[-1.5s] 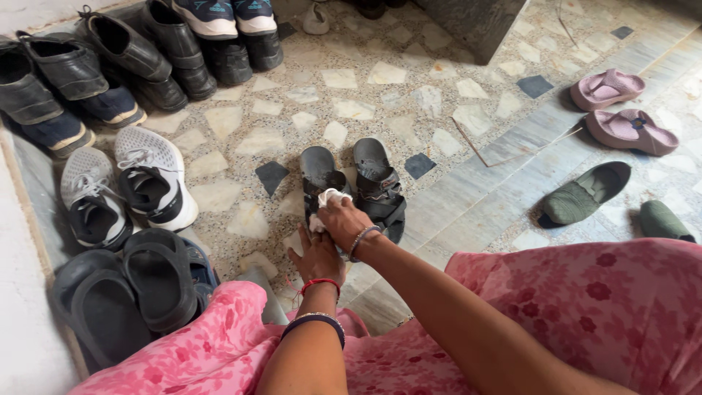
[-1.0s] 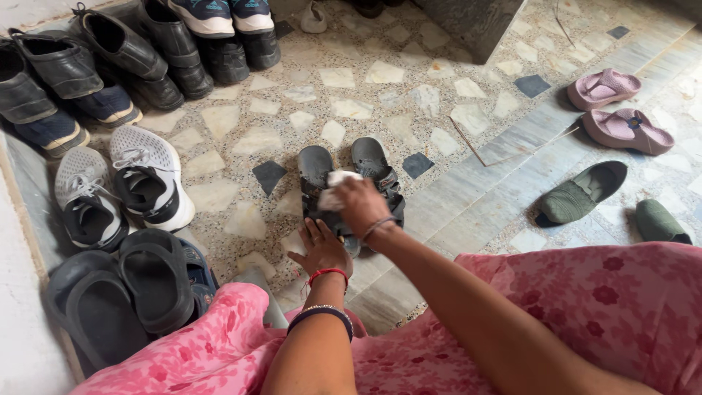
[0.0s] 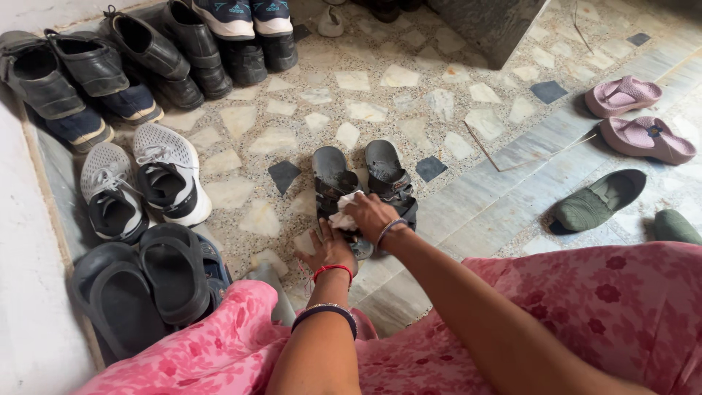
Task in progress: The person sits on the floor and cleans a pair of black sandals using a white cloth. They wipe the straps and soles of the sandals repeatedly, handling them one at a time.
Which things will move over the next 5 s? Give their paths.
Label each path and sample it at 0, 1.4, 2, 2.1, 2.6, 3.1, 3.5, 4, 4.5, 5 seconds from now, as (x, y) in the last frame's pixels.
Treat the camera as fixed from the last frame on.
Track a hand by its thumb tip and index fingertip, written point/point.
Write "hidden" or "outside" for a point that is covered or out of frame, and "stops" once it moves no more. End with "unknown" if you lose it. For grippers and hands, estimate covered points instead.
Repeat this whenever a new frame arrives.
white cloth: (346, 212) (319, 216) (319, 202) (319, 201) (315, 207) (306, 212) (344, 181) (354, 169) (399, 188) (364, 187)
left hand: (343, 253)/(329, 222) (311, 229)/(310, 216) (335, 223)/(336, 211) (328, 218)/(330, 206) (324, 225)/(326, 199) (311, 229)/(307, 216) (338, 177)/(321, 148) (350, 172)/(339, 150) (361, 215)/(357, 204) (354, 221)/(352, 209)
right hand: (358, 220)/(345, 209) (354, 223)/(349, 201) (361, 222)/(349, 198) (359, 225)/(348, 199) (361, 224)/(347, 200) (358, 228)/(347, 202) (356, 167)/(353, 163) (361, 165)/(354, 173) (399, 192)/(409, 177) (366, 198)/(370, 176)

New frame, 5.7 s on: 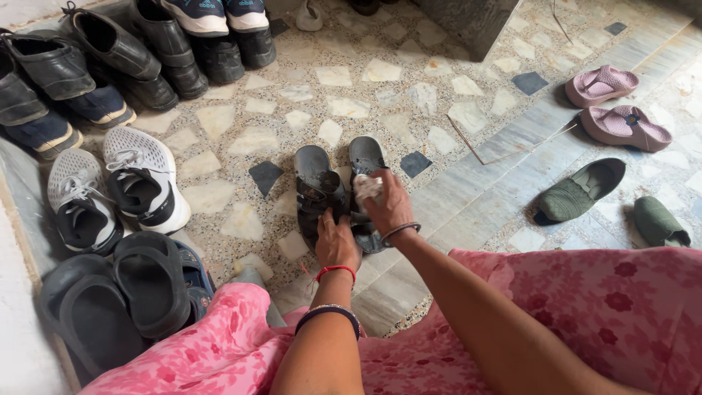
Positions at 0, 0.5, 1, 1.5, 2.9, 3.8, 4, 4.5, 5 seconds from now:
white cloth: (367, 189) (360, 197) (362, 211) (350, 193) (314, 206) (328, 211) (322, 221) (326, 218) (379, 202)
left hand: (347, 240)/(344, 220) (349, 245)/(344, 222) (343, 237)/(339, 217) (334, 240)/(320, 217) (313, 233)/(305, 215) (316, 237)/(307, 218) (313, 233)/(305, 217) (321, 234)/(309, 217) (357, 238)/(355, 215)
right hand: (366, 199)/(372, 179) (363, 207)/(367, 187) (365, 213)/(365, 198) (355, 201)/(352, 182) (325, 210)/(319, 192) (335, 220)/(324, 211) (326, 227)/(317, 216) (332, 222)/(325, 212) (379, 213)/(376, 199)

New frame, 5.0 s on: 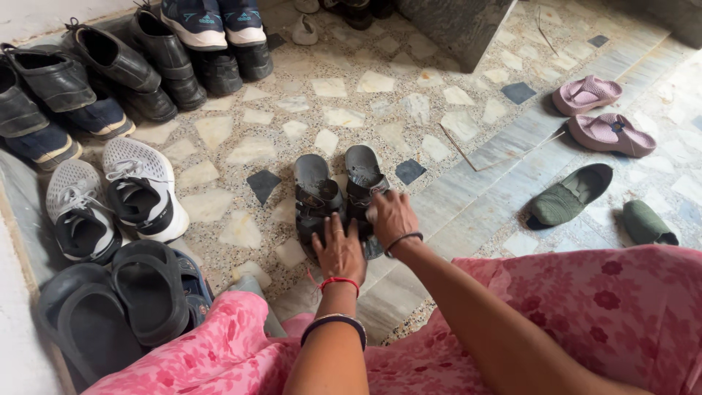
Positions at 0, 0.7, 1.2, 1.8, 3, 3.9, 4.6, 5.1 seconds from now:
white cloth: (375, 205) (373, 210) (381, 188) (387, 182) (386, 172) (342, 193) (302, 207) (343, 185)
left hand: (355, 241)/(352, 218) (351, 246)/(354, 231) (351, 251)/(353, 240) (350, 251)/(352, 239) (350, 253)/(352, 234) (350, 251)/(348, 221) (340, 250)/(330, 223) (338, 250)/(324, 221)
right hand: (375, 216)/(372, 202) (376, 209)/(375, 201) (381, 194)/(382, 184) (383, 187)/(389, 180) (385, 184)/(391, 170) (348, 204)/(345, 191) (322, 219)/(306, 207) (359, 198)/(346, 188)

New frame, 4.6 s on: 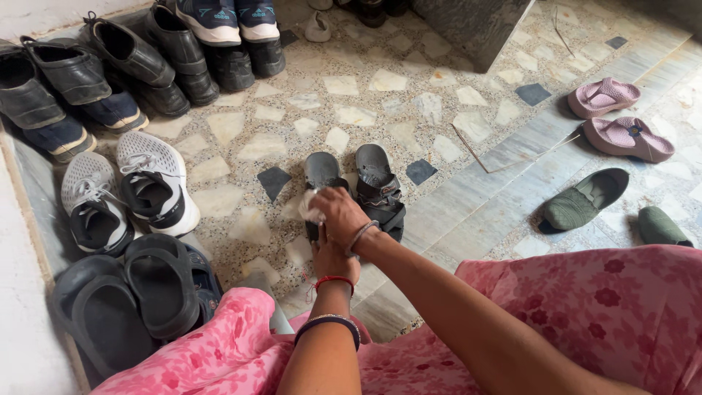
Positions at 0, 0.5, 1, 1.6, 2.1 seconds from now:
white cloth: (311, 206) (352, 185) (336, 208) (313, 223) (338, 187)
pair of black strapped sandals: (354, 203) (354, 203) (354, 203) (359, 207) (396, 195)
left hand: (349, 250)/(339, 222) (347, 250)/(333, 221) (338, 227)/(337, 221) (306, 217)/(315, 219) (334, 185)/(329, 180)
right hand: (331, 219)/(315, 206) (368, 198)/(355, 188) (353, 200)/(347, 189) (350, 214)/(349, 187) (389, 186)/(395, 175)

